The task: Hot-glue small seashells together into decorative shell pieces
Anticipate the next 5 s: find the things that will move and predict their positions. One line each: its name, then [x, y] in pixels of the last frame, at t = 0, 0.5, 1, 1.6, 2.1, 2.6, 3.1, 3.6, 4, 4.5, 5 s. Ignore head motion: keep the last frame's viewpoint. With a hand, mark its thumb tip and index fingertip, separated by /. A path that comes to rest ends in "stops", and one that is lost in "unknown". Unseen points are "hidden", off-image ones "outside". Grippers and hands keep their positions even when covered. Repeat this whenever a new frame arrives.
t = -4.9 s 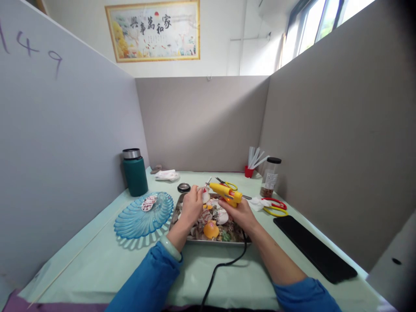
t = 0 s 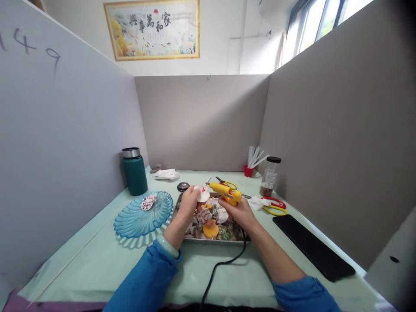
yellow hot glue gun: [228, 193] [222, 200] [227, 192] [231, 189] [232, 189] [232, 189] [233, 188] [225, 195] stops
white seashell piece with red marks: [203, 194] [203, 194] [204, 193] [213, 204] [214, 206] [214, 206] [210, 202] [205, 196] stops
right hand: [220, 199]/[220, 200] [225, 209]/[223, 202] [225, 202]/[225, 197] [221, 199]/[223, 198] [221, 199]/[222, 196] [221, 199]/[222, 197] [222, 197]/[223, 197] [217, 203]/[217, 201] stops

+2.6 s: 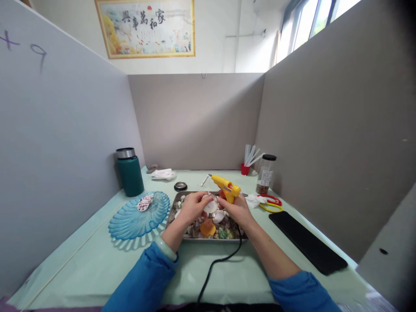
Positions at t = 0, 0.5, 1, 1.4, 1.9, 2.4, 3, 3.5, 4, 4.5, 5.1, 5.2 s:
yellow hot glue gun: [228, 187] [229, 187] [221, 194] [223, 193] stops
white seashell piece with red marks: [211, 205] [207, 201] [201, 196] [201, 193] [202, 193] [201, 193] [201, 193] [201, 192] [202, 194] [201, 192] stops
left hand: [213, 197]/[214, 202] [209, 193]/[210, 198] [202, 187]/[203, 192] [201, 186]/[201, 191] [201, 186]/[202, 191] [200, 186]/[201, 191] [200, 186]/[202, 190] [199, 185]/[200, 189] [203, 187]/[204, 189] [201, 187]/[203, 188] stops

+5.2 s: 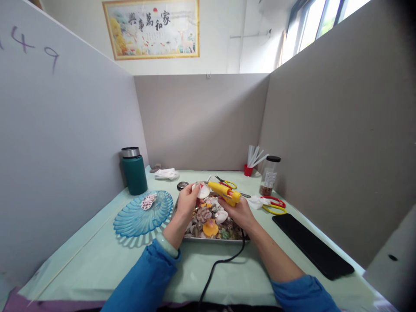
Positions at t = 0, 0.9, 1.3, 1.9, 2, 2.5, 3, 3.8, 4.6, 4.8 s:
white seashell piece with red marks: [203, 191] [203, 194] [202, 193] [203, 192] [203, 193] [204, 195] [203, 193] [202, 192] [212, 202] [213, 202]
left hand: [202, 185]/[203, 188] [202, 184]/[204, 189] [199, 183]/[200, 188] [199, 184]/[201, 188] [200, 184]/[202, 188] [202, 185]/[204, 189] [200, 184]/[202, 189] [198, 184]/[200, 189] [213, 191]/[214, 196] [215, 193]/[216, 197]

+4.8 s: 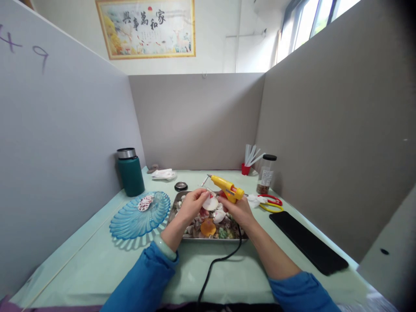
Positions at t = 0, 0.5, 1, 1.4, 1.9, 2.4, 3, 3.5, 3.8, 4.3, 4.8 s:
yellow hot glue gun: [229, 188] [230, 188] [229, 189] [229, 189] [230, 188] [231, 188] [232, 187] [215, 208] [215, 213] stops
white seashell piece with red marks: [210, 202] [211, 204] [210, 204] [211, 205] [211, 205] [211, 204] [208, 201] [199, 192] [205, 195] [209, 197] [209, 195]
left hand: [212, 193]/[213, 197] [213, 196]/[213, 199] [212, 197]/[212, 201] [212, 197]/[213, 199] [213, 195]/[214, 199] [214, 195]/[215, 199] [208, 191]/[209, 195] [199, 184]/[200, 187] [204, 187]/[206, 189] [208, 192]/[209, 189] [210, 193]/[211, 189]
right hand: [218, 197]/[220, 196] [218, 199]/[219, 196] [218, 200]/[218, 196] [218, 201]/[218, 195] [219, 201]/[219, 195] [219, 200]/[220, 196] [220, 196]/[220, 194] [216, 219]/[214, 206] [217, 198]/[216, 192] [213, 190]/[211, 191] [214, 192]/[211, 192]

